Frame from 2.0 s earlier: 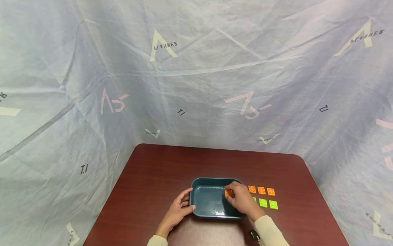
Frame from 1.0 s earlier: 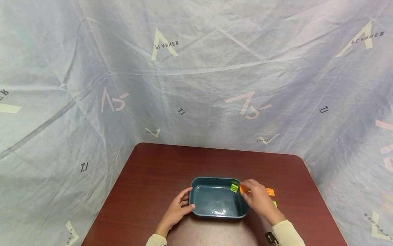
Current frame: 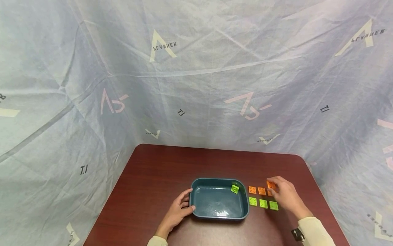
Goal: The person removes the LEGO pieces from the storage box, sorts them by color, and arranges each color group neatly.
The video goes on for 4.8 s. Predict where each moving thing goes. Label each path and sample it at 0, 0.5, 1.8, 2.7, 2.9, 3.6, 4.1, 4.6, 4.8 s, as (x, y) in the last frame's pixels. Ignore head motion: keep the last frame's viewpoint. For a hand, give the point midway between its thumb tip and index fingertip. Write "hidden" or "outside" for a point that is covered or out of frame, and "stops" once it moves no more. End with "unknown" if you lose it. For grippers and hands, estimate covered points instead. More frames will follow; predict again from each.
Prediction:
flat orange LEGO piece: (271, 185) (278, 188) (280, 194) stops
right hand: (269, 186) (275, 188) (279, 194) (279, 193) (276, 190) (262, 186) (251, 186) (238, 187) (235, 188)

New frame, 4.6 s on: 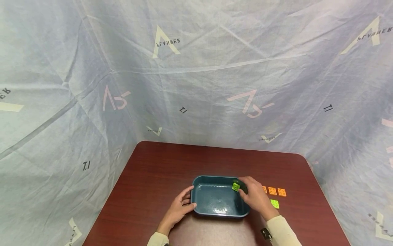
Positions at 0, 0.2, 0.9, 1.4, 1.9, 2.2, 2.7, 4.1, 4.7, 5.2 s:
flat lime green LEGO piece: (236, 187) (236, 187) (234, 187) (233, 187) (232, 188) (231, 189) (230, 190) (228, 195) (228, 194) (228, 191)
right hand: (239, 186) (236, 187) (231, 187) (231, 187) (230, 188) (229, 189) (228, 190) (227, 196) (226, 196) (226, 193)

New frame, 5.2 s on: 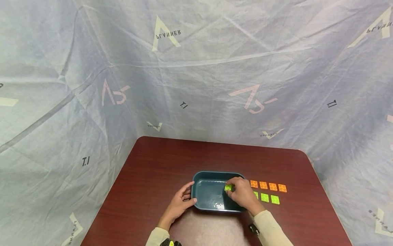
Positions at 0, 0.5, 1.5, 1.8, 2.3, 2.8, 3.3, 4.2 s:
flat lime green LEGO piece: (228, 187) (230, 185) (243, 183) (249, 183) (263, 184) (275, 188) (283, 190) (285, 200)
right hand: (227, 189) (229, 188) (241, 185) (248, 185) (262, 186) (274, 189) (282, 192) (285, 202)

